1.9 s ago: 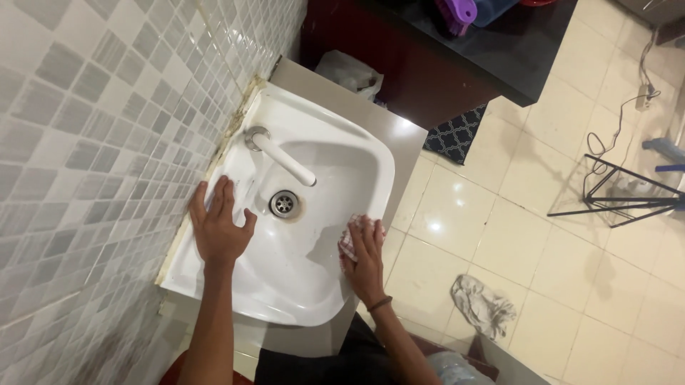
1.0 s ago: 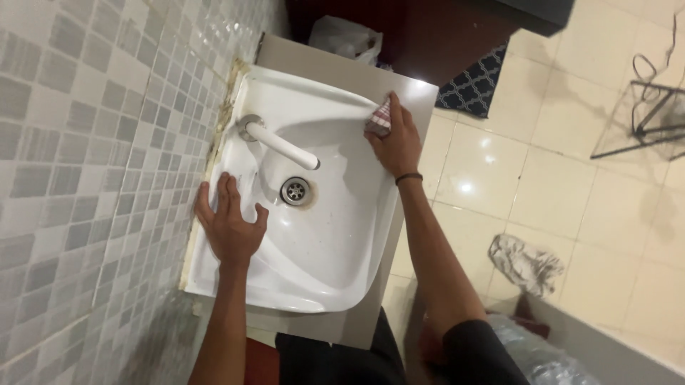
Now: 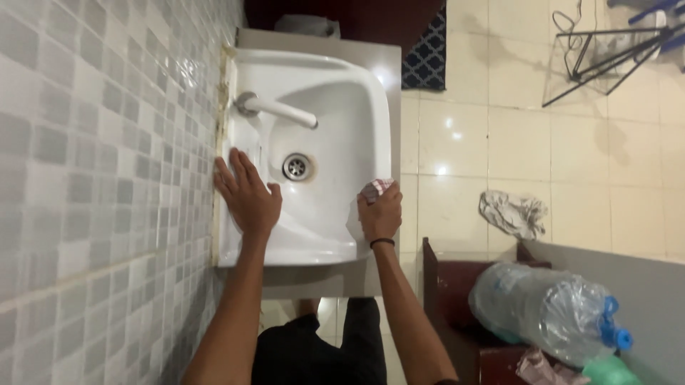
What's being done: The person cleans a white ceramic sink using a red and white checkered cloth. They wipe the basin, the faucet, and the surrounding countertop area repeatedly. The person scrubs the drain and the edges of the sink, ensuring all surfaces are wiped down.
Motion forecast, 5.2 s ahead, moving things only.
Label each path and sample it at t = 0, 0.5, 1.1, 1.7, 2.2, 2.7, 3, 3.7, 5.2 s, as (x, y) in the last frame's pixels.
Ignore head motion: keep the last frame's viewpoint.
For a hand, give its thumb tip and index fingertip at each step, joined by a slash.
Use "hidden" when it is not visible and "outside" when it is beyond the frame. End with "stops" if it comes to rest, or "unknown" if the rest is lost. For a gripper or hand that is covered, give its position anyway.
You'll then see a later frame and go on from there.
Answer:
red and white checkered cloth: (377, 189) (366, 86) (372, 87) (382, 200) (377, 181) (367, 83) (368, 90) (373, 236) (262, 214)
left hand: (267, 183)/(237, 151) (274, 182)/(241, 154) (277, 176)/(244, 150) (278, 183)/(243, 149) (279, 184)/(247, 150) (271, 178)/(247, 147) (269, 180)/(246, 150) (279, 215)/(273, 192) (272, 277)/(253, 250)
right hand: (359, 197)/(390, 183) (352, 103)/(373, 78) (357, 102)/(376, 79) (365, 210)/(388, 195) (361, 188)/(389, 176) (352, 99)/(380, 74) (355, 106)/(380, 71) (363, 236)/(391, 220) (246, 228)/(241, 199)

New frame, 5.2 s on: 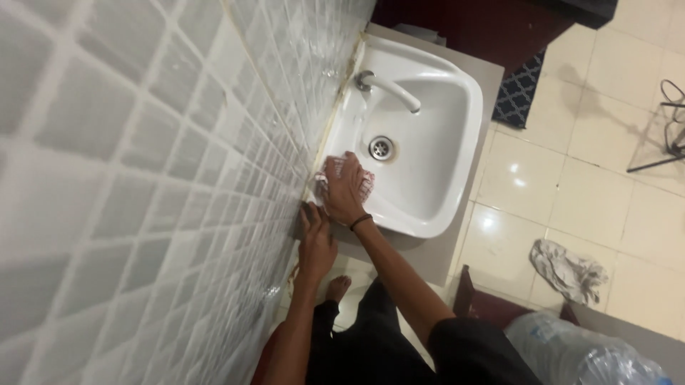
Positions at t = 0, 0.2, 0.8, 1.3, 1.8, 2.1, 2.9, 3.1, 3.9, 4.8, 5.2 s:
red and white checkered cloth: (342, 180) (341, 179) (348, 128) (352, 103) (340, 165) (349, 172) (430, 226) (435, 215) (465, 124) (396, 63) (421, 73)
left hand: (331, 238)/(324, 208) (331, 239)/(324, 210) (326, 228)/(322, 208) (327, 222)/(310, 206) (332, 222)/(313, 204) (330, 233)/(324, 207) (359, 219)/(364, 210) (357, 202)/(362, 193) (355, 160)/(347, 128) stops
right hand: (324, 187)/(330, 161) (331, 187)/(330, 160) (345, 138)/(342, 115) (354, 114)/(350, 91) (330, 176)/(329, 153) (335, 183)/(330, 160) (426, 233)/(441, 216) (422, 219)/(453, 206) (451, 129)/(482, 112) (367, 67)/(382, 50) (401, 79)/(411, 65)

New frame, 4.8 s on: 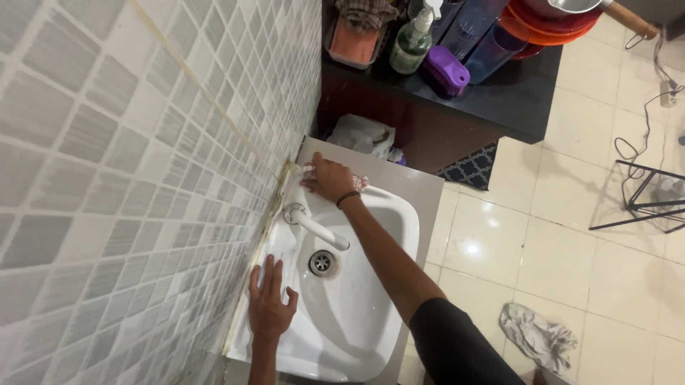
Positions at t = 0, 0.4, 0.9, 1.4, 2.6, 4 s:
red and white checkered cloth: (332, 176) (356, 188) (408, 231) (394, 326) outside (286, 366)
left hand: (287, 287)/(279, 260) (285, 290)/(279, 263) (286, 289)/(278, 262) (296, 292)/(281, 263) (300, 327)/(297, 305) (290, 319)/(291, 302)
right hand: (301, 184)/(316, 164) (335, 196)/(347, 178) (392, 247)/(425, 223) (374, 333)/(412, 319) outside/(358, 374) (293, 367)/(285, 360)

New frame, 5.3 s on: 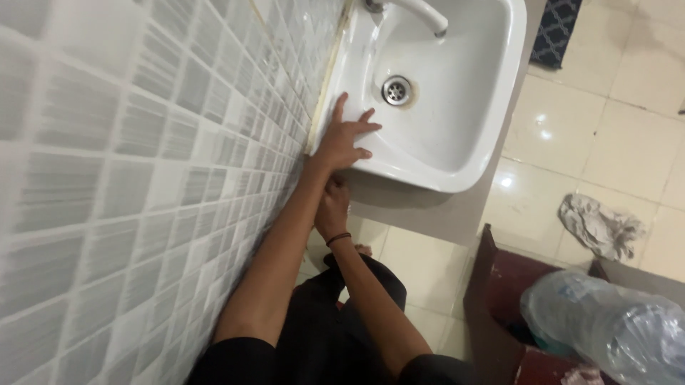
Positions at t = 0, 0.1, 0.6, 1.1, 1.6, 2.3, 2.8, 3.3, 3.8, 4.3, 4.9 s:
red and white checkered cloth: (324, 210) (320, 211) (332, 202) (423, 217) (374, 208) (396, 219) (488, 171) (460, 215) (514, 100) (483, 191) (521, 76)
left hand: (367, 160)/(379, 125) (368, 162)/(379, 127) (367, 159)/(379, 125) (371, 160)/(380, 126) (376, 161)/(385, 128) (396, 163)/(396, 136) (442, 166)/(435, 165) (437, 166)/(436, 163) (441, 164)/(443, 156) (443, 159)/(442, 159) (444, 157)/(440, 159)
right hand: (313, 191)/(312, 181) (323, 210)/(317, 196) (336, 212)/(334, 193) (414, 221)/(423, 209) (367, 216)/(371, 202) (387, 225)/(405, 206) (469, 183)/(491, 164) (453, 224)/(464, 203) (503, 111)/(510, 88) (470, 194)/(478, 179) (523, 69)/(514, 68)

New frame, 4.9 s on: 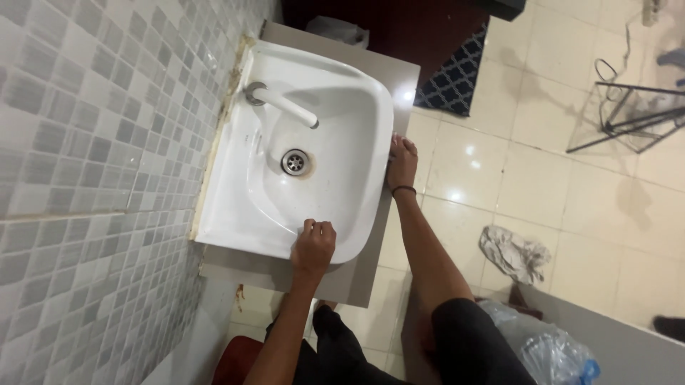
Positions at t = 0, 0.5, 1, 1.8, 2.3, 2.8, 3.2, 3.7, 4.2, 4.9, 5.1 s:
red and white checkered cloth: (397, 144) (380, 214) (391, 153) (402, 64) (392, 139) (399, 79) (405, 96) (413, 97) (382, 65) (344, 53) (344, 59)
left hand: (327, 228)/(323, 230) (330, 223)/(324, 226) (356, 99)/(353, 90) (358, 54)/(352, 58) (356, 50)/(351, 54) (358, 57)/(353, 50) (366, 56)/(352, 37) (365, 59)/(352, 42) (358, 67)/(335, 51) (359, 76)/(333, 64) (359, 76)/(333, 65)
right hand: (397, 139)/(391, 136) (372, 225)/(373, 207) (386, 163)/(386, 144) (402, 79)/(401, 57) (381, 148)/(383, 130) (400, 96)/(393, 71) (404, 105)/(398, 88) (408, 109)/(397, 103) (374, 88)/(361, 78) (342, 85)/(327, 76) (346, 91)/(329, 84)

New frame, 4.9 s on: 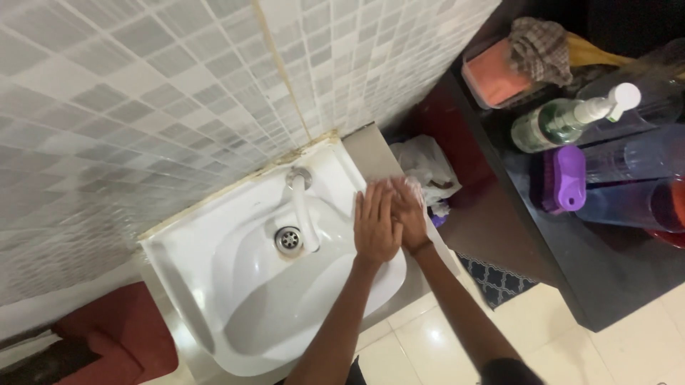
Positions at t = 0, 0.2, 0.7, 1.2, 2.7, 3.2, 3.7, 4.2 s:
red and white checkered cloth: (410, 190) (405, 193) (381, 142) (379, 147) (456, 241) (376, 294) (390, 302) (280, 335)
left hand: (397, 221)/(388, 190) (397, 221)/(388, 191) (393, 221)/(389, 191) (394, 217)/(388, 189) (404, 203)/(408, 190) (409, 220)/(419, 199) (245, 238)/(254, 227) (243, 238)/(251, 234)
right hand: (381, 208)/(378, 190) (380, 216)/(373, 197) (363, 149)/(356, 135) (357, 161)/(349, 146) (436, 239)/(459, 223) (358, 299)/(379, 287) (371, 280)/(397, 277) (267, 316)/(289, 308)

